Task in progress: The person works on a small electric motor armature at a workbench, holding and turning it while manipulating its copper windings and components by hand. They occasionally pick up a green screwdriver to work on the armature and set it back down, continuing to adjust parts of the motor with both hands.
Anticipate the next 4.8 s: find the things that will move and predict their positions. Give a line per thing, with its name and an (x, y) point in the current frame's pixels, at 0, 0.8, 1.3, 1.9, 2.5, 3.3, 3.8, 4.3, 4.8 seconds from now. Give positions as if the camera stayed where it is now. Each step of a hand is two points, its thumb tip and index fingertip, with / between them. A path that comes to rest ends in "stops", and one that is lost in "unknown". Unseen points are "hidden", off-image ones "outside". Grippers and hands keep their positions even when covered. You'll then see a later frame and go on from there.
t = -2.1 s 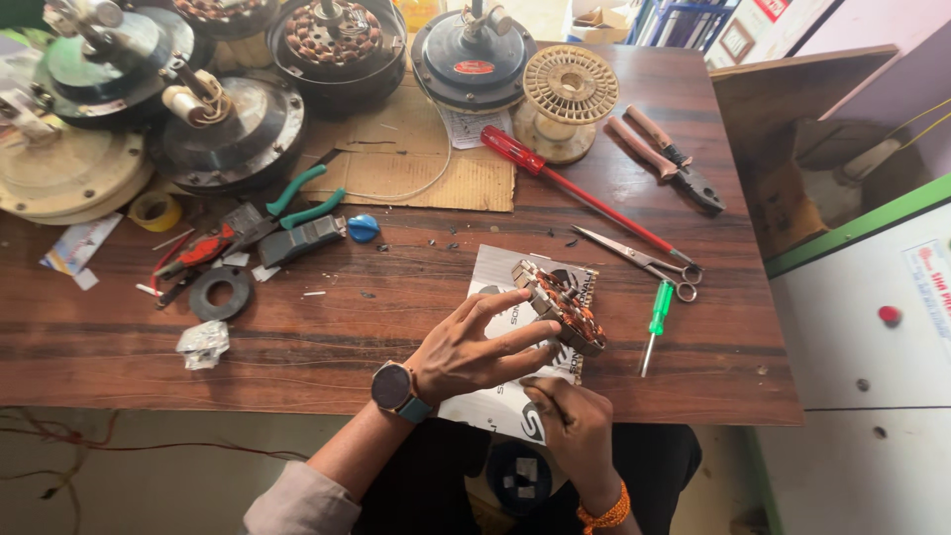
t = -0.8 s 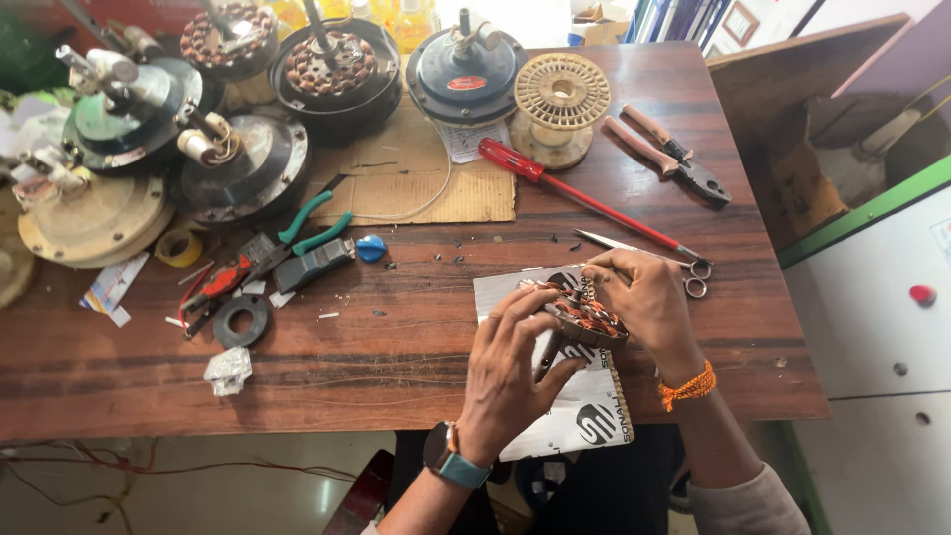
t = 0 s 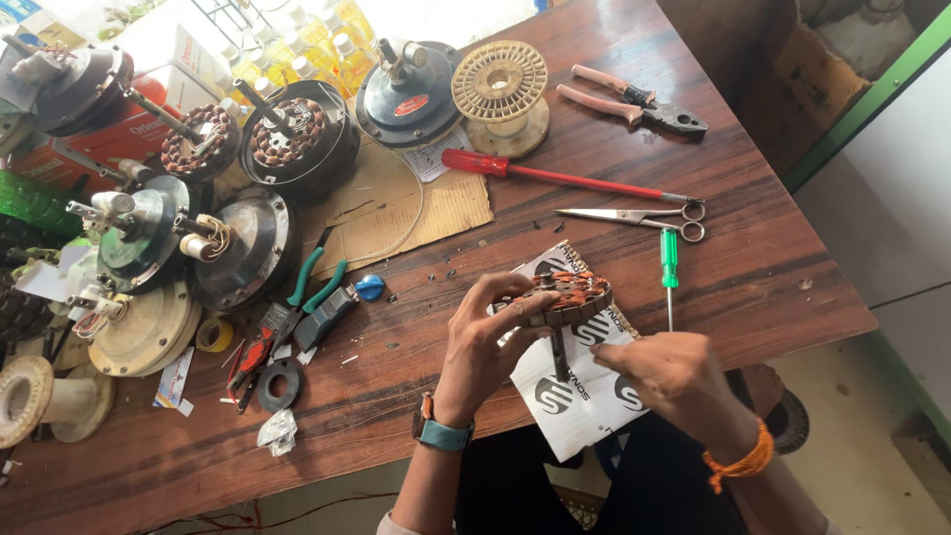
copper-wound motor armature: (562, 299) (578, 293) (580, 289) (587, 299) (574, 297) (574, 292) (582, 294) (579, 294) (587, 292)
left hand: (551, 333)/(555, 295) (576, 333)/(561, 332) (595, 324)/(588, 312) (604, 334)/(609, 301) (580, 340)/(584, 336) (584, 323)/(580, 328) (608, 330)/(605, 295) (596, 324)/(584, 289) (591, 330)/(623, 327)
right hand: (604, 363)/(598, 352) (610, 358)/(608, 346) (607, 274)/(603, 262) (652, 338)/(640, 326) (602, 367)/(603, 357) (584, 266)/(591, 259) (642, 313)/(624, 288) (637, 330)/(623, 317) (615, 344)/(604, 325)

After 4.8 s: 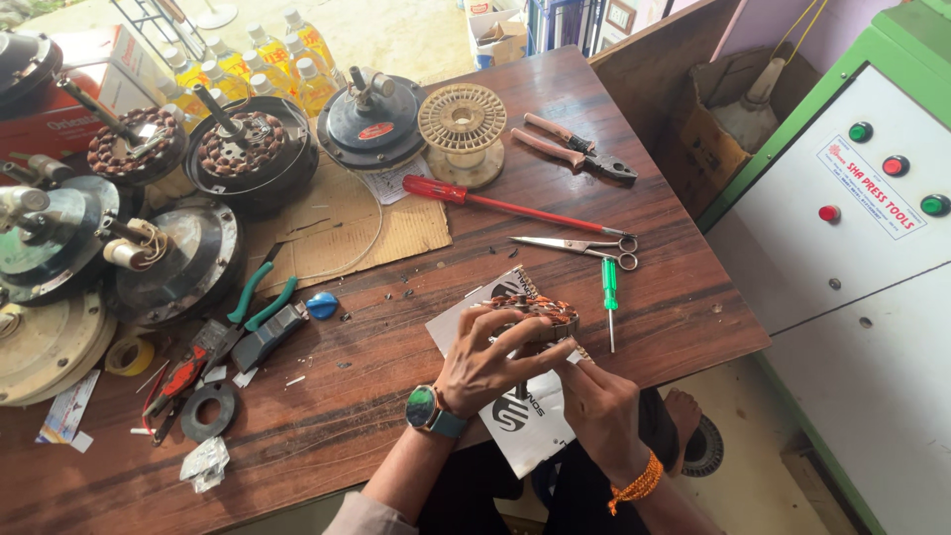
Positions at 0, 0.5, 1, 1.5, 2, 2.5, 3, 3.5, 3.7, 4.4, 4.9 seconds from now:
copper-wound motor armature: (535, 317) (536, 313) (538, 313) (536, 308) (548, 307) (544, 305) (543, 311) (539, 312) (539, 311) (551, 313) (554, 311)
green screwdriver: (611, 299) (611, 299) (611, 299) (611, 299) (611, 299) (611, 299) (611, 299) (611, 299) (611, 299) (652, 385) (625, 354)
left hand: (538, 353)/(568, 349) (539, 355)/(553, 345) (542, 342)/(526, 349) (545, 335)/(531, 342) (547, 340)/(537, 343) (563, 349)/(546, 300) (547, 335)/(546, 305) (538, 336)/(542, 307) (523, 333)/(538, 302) (535, 339)/(557, 302) (545, 339)/(561, 299)
right hand: (559, 366)/(551, 348) (562, 382)/(564, 373) (566, 357)/(566, 347) (542, 299)/(547, 295) (554, 284)/(559, 289) (533, 269)/(539, 268) (580, 327)/(577, 320) (625, 324)/(611, 315) (615, 289)/(628, 262) (632, 389)/(647, 357) (602, 352)/(621, 327)

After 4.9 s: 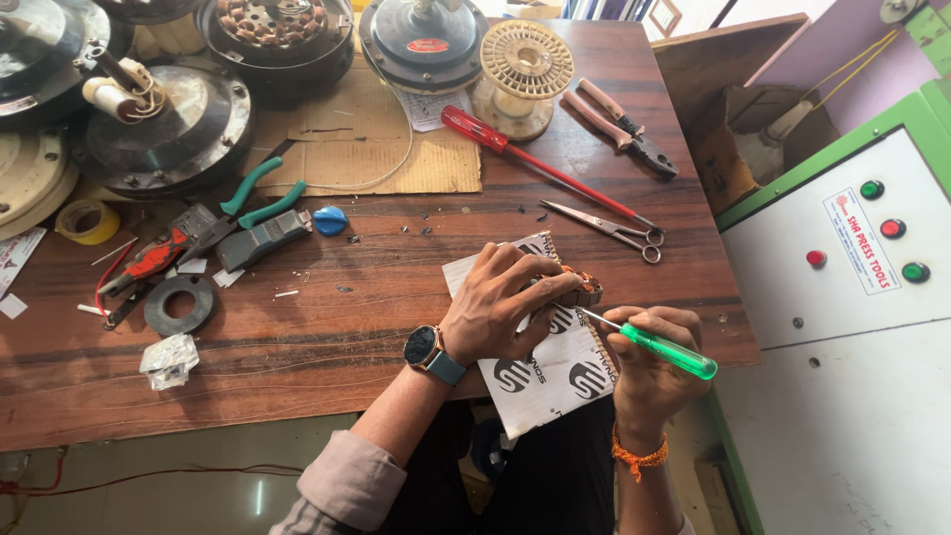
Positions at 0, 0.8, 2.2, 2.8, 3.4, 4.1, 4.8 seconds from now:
green screwdriver: (651, 343) (635, 367) (626, 249) stops
left hand: (546, 312)/(579, 277) (564, 329)/(567, 276) (556, 315)/(547, 281) (562, 309)/(551, 276) (559, 320)/(594, 320) (562, 306)/(555, 305) (562, 309)/(565, 273)
right hand: (609, 337)/(633, 318) (610, 351)/(617, 339) (602, 342)/(601, 318) (579, 335)/(571, 315) (563, 354)/(562, 335) (582, 271)/(587, 264) (593, 313)/(595, 300)

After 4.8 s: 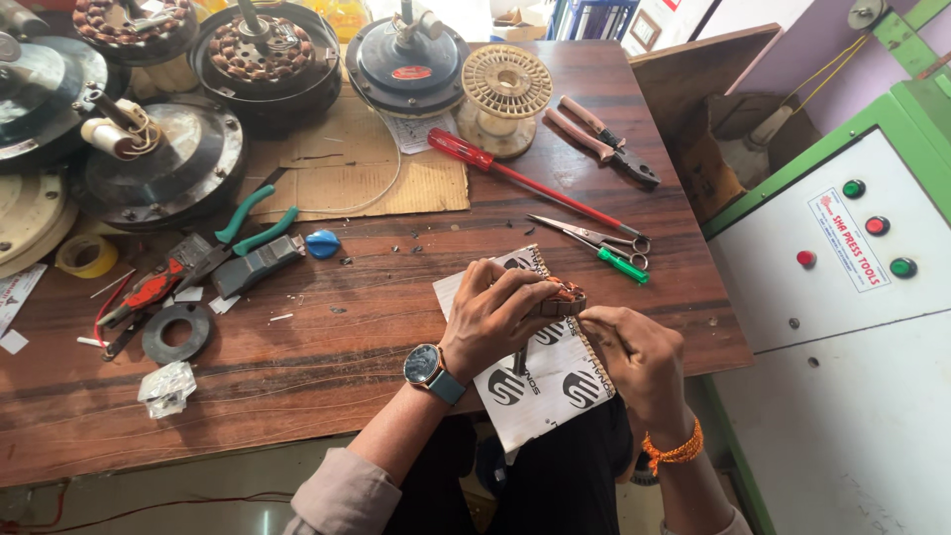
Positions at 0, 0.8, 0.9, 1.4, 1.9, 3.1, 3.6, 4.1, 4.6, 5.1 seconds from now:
left hand: (555, 320)/(555, 285) (544, 329)/(547, 332) (545, 324)/(537, 323) (540, 316)/(535, 313) (548, 322)/(543, 321) (537, 320)/(527, 326) (538, 314)/(528, 312) (556, 320)/(558, 283) (548, 318)/(571, 310) (526, 320)/(519, 327)
right hand: (585, 322)/(587, 309) (558, 362)/(559, 350) (560, 366)/(561, 354) (560, 284)/(564, 274) (560, 259)/(562, 252) (557, 373)/(553, 356) (555, 274)/(559, 269) (588, 272)/(587, 268) (559, 345)/(556, 333) (569, 351)/(569, 339)

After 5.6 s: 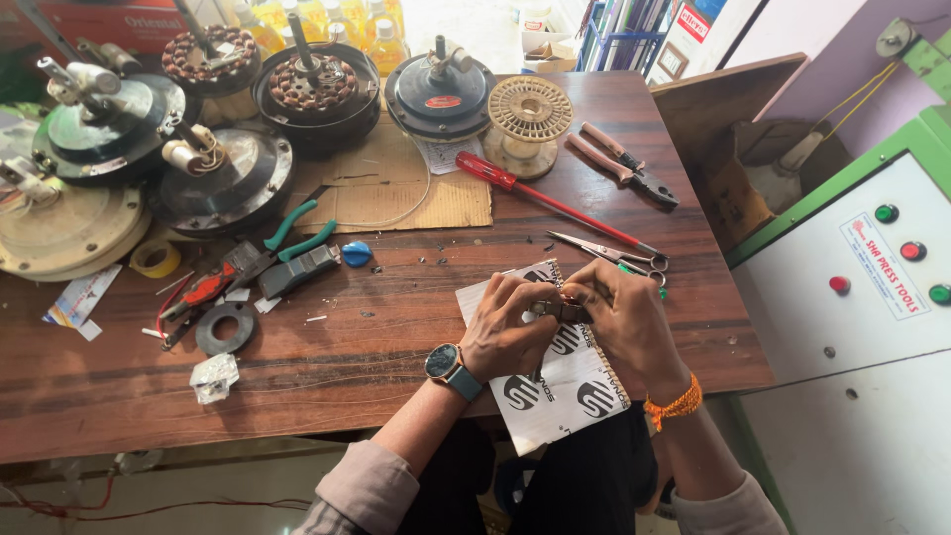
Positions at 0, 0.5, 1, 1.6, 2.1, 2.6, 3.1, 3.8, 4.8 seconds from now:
copper-wound motor armature: (557, 303) (562, 301) (544, 315) (542, 310) (542, 308) (546, 300) (556, 305) (546, 314) (538, 300)
left hand: (547, 331)/(543, 335) (547, 319)/(540, 317) (542, 341)/(557, 306) (524, 345)/(554, 339) (538, 344)/(522, 345) (558, 330)/(549, 332) (569, 341)/(566, 299) (554, 345)/(550, 301) (533, 328)/(522, 324)
right hand: (566, 285)/(567, 282) (575, 288)/(572, 290) (579, 323)/(581, 320) (533, 362)/(534, 353) (567, 373)/(564, 366) (574, 296)/(576, 294) (573, 284)/(574, 277) (566, 353)/(565, 344) (550, 293)/(550, 288)

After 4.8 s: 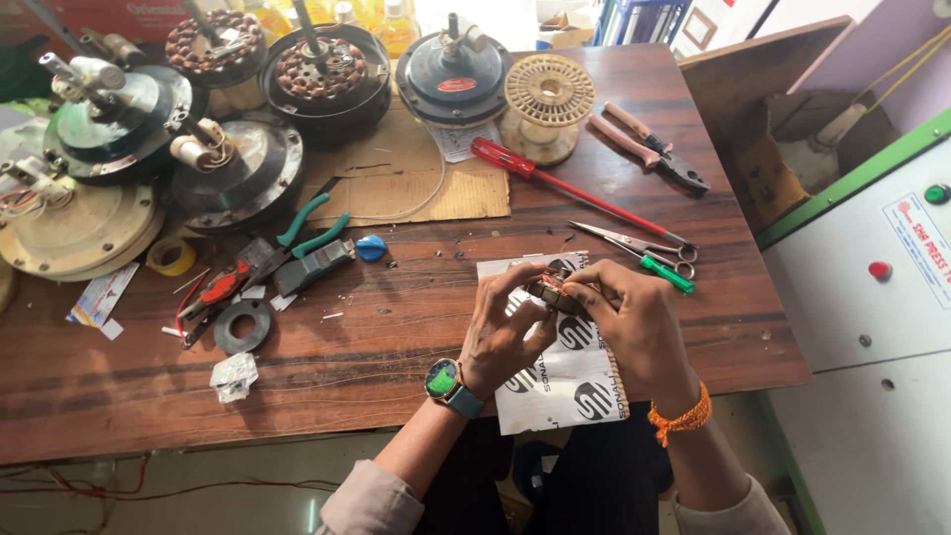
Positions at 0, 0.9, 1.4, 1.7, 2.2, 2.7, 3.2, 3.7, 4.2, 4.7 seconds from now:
left hand: (554, 321)/(542, 316) (575, 327)/(586, 301) (569, 320)/(573, 292) (564, 322)/(571, 293) (561, 339)/(571, 335) (553, 315)/(539, 314) (570, 313)/(558, 310) (571, 319)/(564, 309) (572, 321)/(582, 288) (568, 334)/(600, 330)
right hand: (571, 286)/(571, 281) (612, 343)/(610, 325) (596, 346)/(591, 325) (590, 347)/(583, 327) (578, 361)/(576, 345) (586, 305)/(588, 301) (590, 269)/(591, 269) (598, 258)/(595, 256) (631, 320)/(627, 311) (573, 345)/(577, 338)

